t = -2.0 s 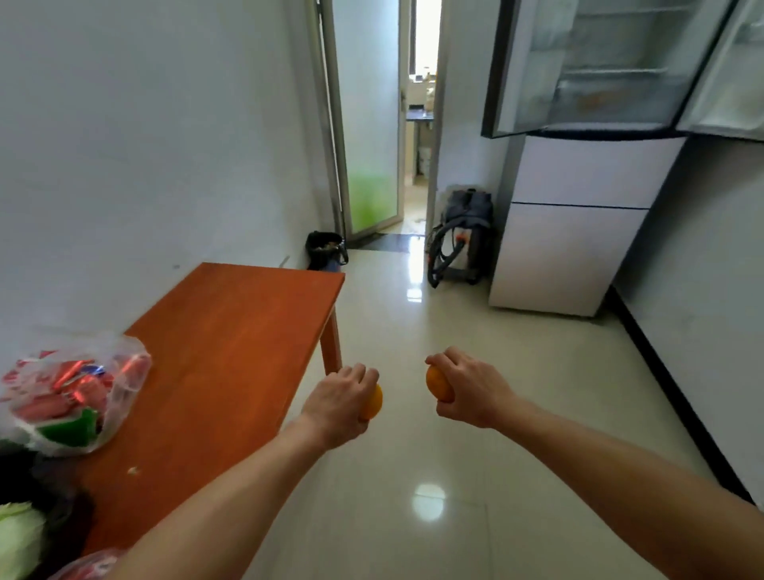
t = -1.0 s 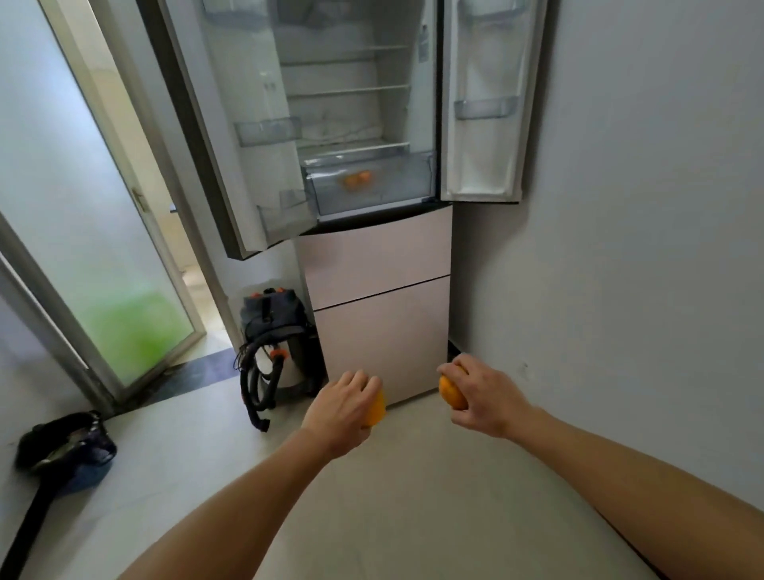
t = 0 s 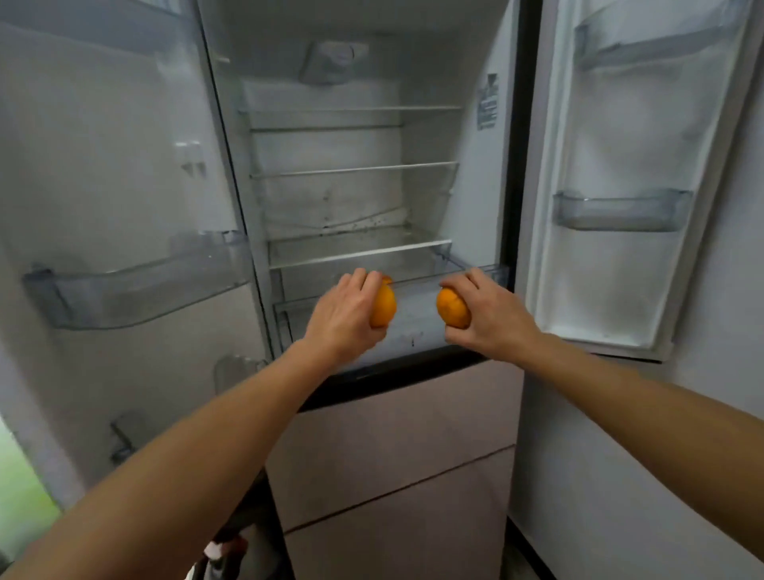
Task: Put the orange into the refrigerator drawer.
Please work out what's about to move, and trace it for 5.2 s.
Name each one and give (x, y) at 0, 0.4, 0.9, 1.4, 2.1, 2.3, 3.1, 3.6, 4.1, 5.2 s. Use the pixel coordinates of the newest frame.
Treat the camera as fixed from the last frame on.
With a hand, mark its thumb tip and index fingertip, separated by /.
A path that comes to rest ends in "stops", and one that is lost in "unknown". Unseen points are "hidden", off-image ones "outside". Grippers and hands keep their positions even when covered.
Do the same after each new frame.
orange: (380, 304) (351, 264) (337, 295) (337, 301) (376, 280) (376, 280) hidden hidden hidden hidden
orange: (454, 306) (410, 241) (392, 287) (387, 294) (414, 278) (414, 278) hidden hidden hidden hidden
left hand: (385, 324)/(379, 283) (359, 276)/(352, 249) (341, 303)/(337, 280) (343, 301)/(339, 280) (337, 277)/(327, 272) (323, 347)/(310, 344) unknown
right hand: (443, 333)/(441, 282) (409, 260)/(399, 228) (387, 292)/(383, 282) (389, 296)/(378, 284) (378, 250)/(371, 237) (359, 311)/(347, 294) unknown

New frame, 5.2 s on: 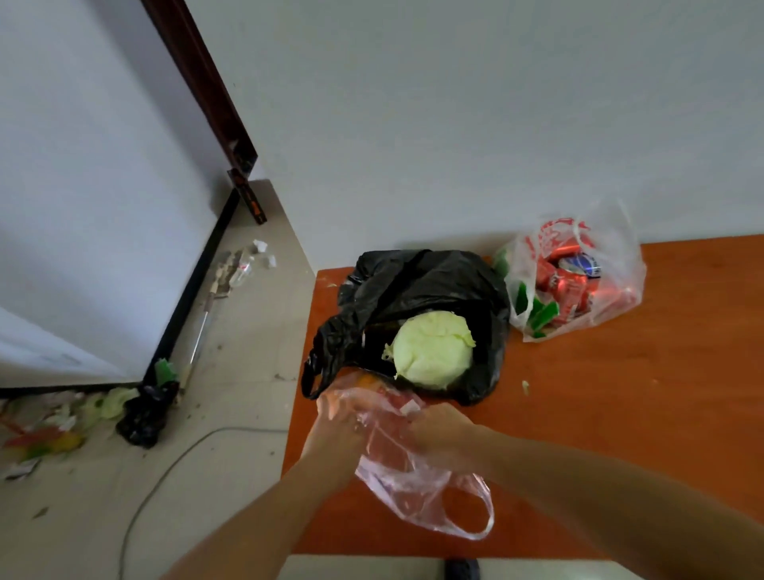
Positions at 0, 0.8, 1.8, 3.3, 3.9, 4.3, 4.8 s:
orange: hidden (346, 406) (356, 403) outside hidden hidden hidden
orange: hidden (366, 389) (395, 436) outside hidden hidden hidden
small pinkish plastic bag: (400, 454) (373, 441) (397, 466) (397, 466) hidden hidden hidden
left hand: (350, 443)/(363, 410) (325, 402)/(350, 369) (347, 382)/(358, 387) outside unknown
right hand: (409, 438)/(377, 407) (358, 415)/(372, 372) (369, 444)/(408, 429) outside unknown

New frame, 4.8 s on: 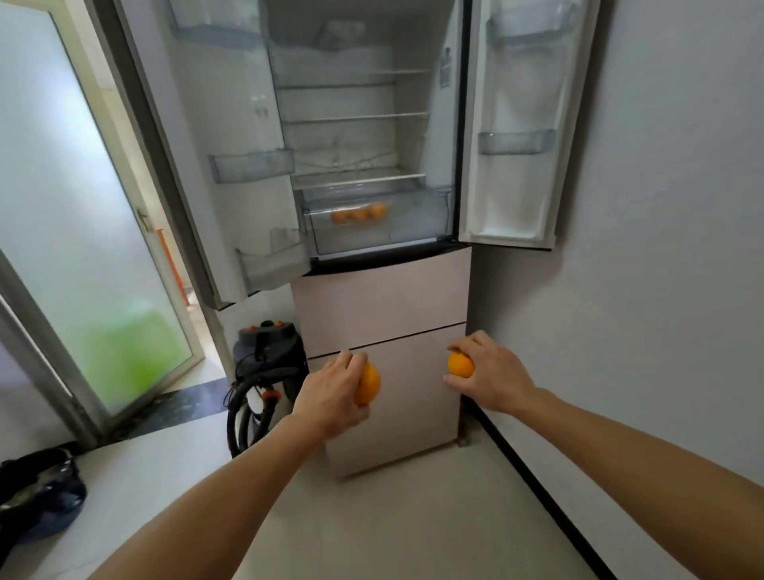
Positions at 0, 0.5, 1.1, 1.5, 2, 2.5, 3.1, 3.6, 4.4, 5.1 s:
orange: (365, 383) (361, 222) (350, 180) (342, 212) (340, 223) (352, 207) (352, 207) hidden hidden hidden
orange: (461, 365) (421, 209) (400, 168) (395, 192) (394, 204) (399, 185) (399, 185) hidden hidden hidden
clear refrigerator drawer: (381, 222) (381, 222) (381, 222) (381, 222) (381, 222) (381, 222) (382, 215) (372, 202) (367, 197) (398, 188)
left hand: (372, 405)/(366, 358) (367, 236)/(360, 208) (355, 191)/(347, 174) (344, 217)/(342, 210) (347, 224)/(343, 216) (359, 194)/(349, 198) (356, 185)/(343, 201) (348, 174)/(340, 182) (341, 183)/(333, 183) (346, 268)/(337, 267)
right hand: (442, 378)/(447, 345) (411, 227)/(418, 201) (394, 180)/(395, 169) (391, 203)/(390, 197) (389, 213)/(386, 201) (382, 182)/(391, 187) (392, 181)/(401, 193) (384, 172)/(386, 177) (380, 177)/(385, 173) (371, 241)/(363, 234)

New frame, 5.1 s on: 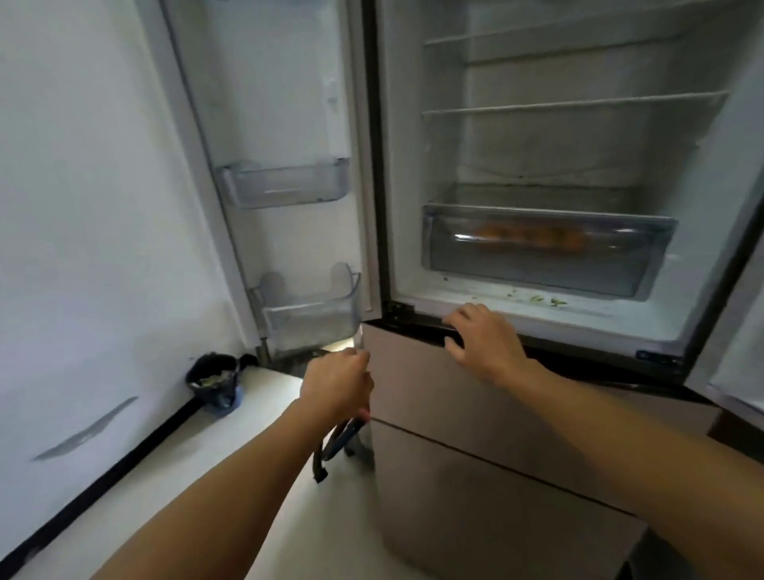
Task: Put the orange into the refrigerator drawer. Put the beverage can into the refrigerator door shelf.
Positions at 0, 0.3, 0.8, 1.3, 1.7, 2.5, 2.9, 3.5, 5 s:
left hand: (370, 369)/(366, 358) (127, 503)/(121, 498) unknown
right hand: (444, 334)/(443, 315) (251, 425)/(264, 403) unknown

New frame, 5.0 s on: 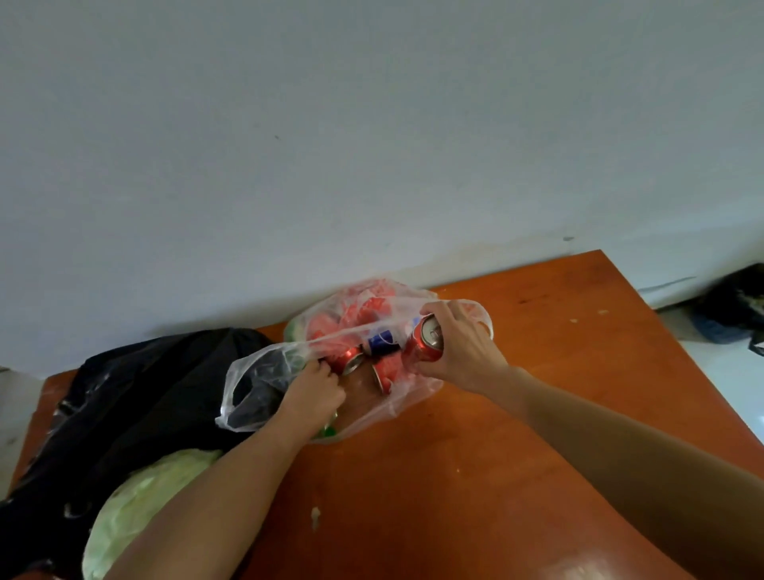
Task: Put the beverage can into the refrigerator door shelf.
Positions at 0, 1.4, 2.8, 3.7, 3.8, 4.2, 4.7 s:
clear plastic bag with red print: (358, 359) (344, 342) stops
green drink pouch: (325, 423) outside hidden hidden hidden hidden hidden
red cola can: (424, 341) outside hidden hidden hidden hidden hidden
left hand: (326, 399)/(328, 391) outside unknown
right hand: (411, 365)/(421, 311) outside unknown

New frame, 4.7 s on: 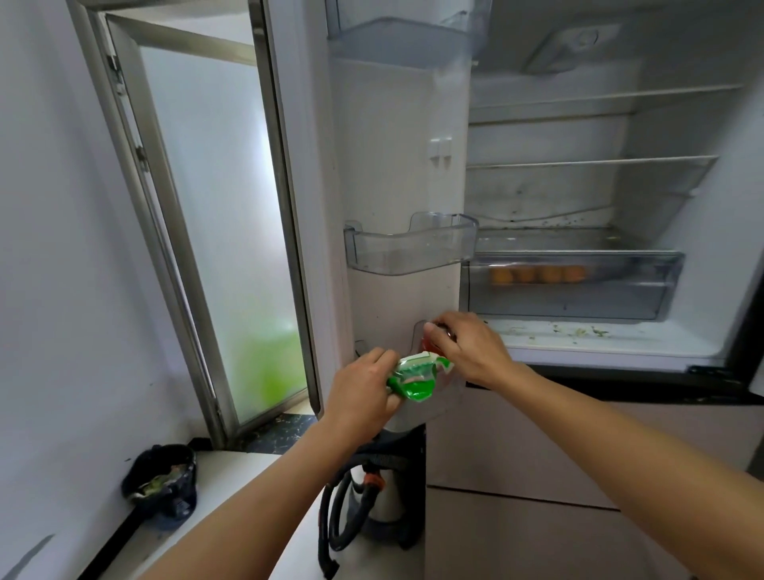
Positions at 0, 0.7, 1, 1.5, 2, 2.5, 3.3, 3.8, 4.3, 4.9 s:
green drink pouch: (414, 377) (433, 377) (433, 377) hidden hidden hidden hidden hidden hidden hidden
red cola can: (434, 342) (470, 358) (470, 358) hidden hidden hidden hidden hidden hidden hidden
left hand: (403, 384)/(399, 362) (369, 430)/(364, 390) outside unknown
right hand: (426, 325)/(432, 326) (435, 333)/(426, 319) (252, 525)/(241, 496) unknown

